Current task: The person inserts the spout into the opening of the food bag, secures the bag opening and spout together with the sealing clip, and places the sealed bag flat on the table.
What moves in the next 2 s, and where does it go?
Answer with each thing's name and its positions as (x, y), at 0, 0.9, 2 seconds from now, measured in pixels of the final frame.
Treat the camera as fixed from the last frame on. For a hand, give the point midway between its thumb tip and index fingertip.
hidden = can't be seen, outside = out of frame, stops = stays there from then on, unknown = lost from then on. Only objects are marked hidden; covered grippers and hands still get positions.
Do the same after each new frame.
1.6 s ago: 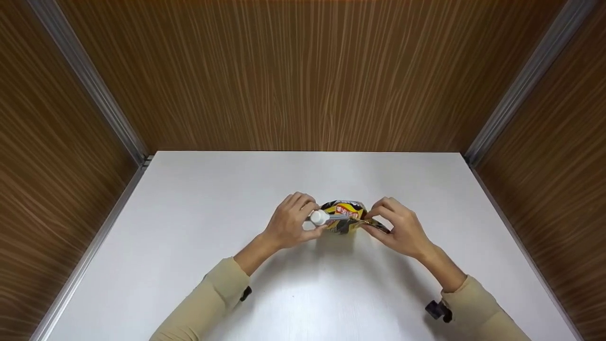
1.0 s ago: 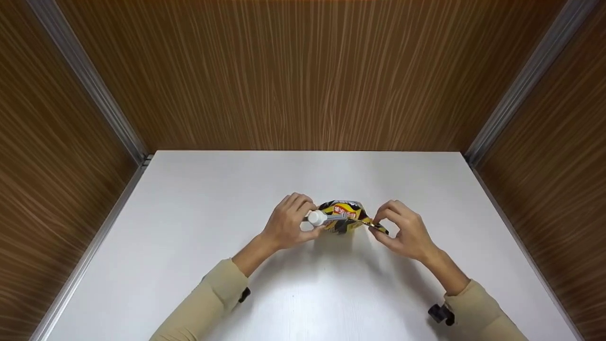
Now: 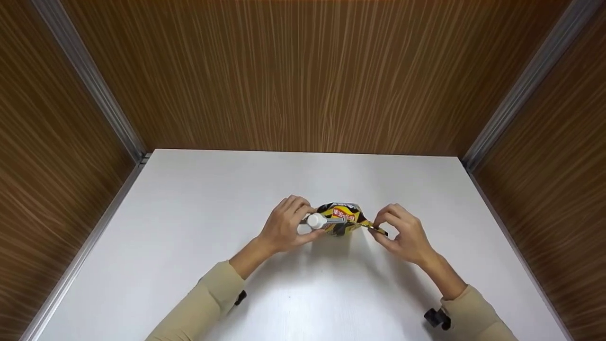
yellow and black chip bag: (344, 220) (344, 225) (341, 242)

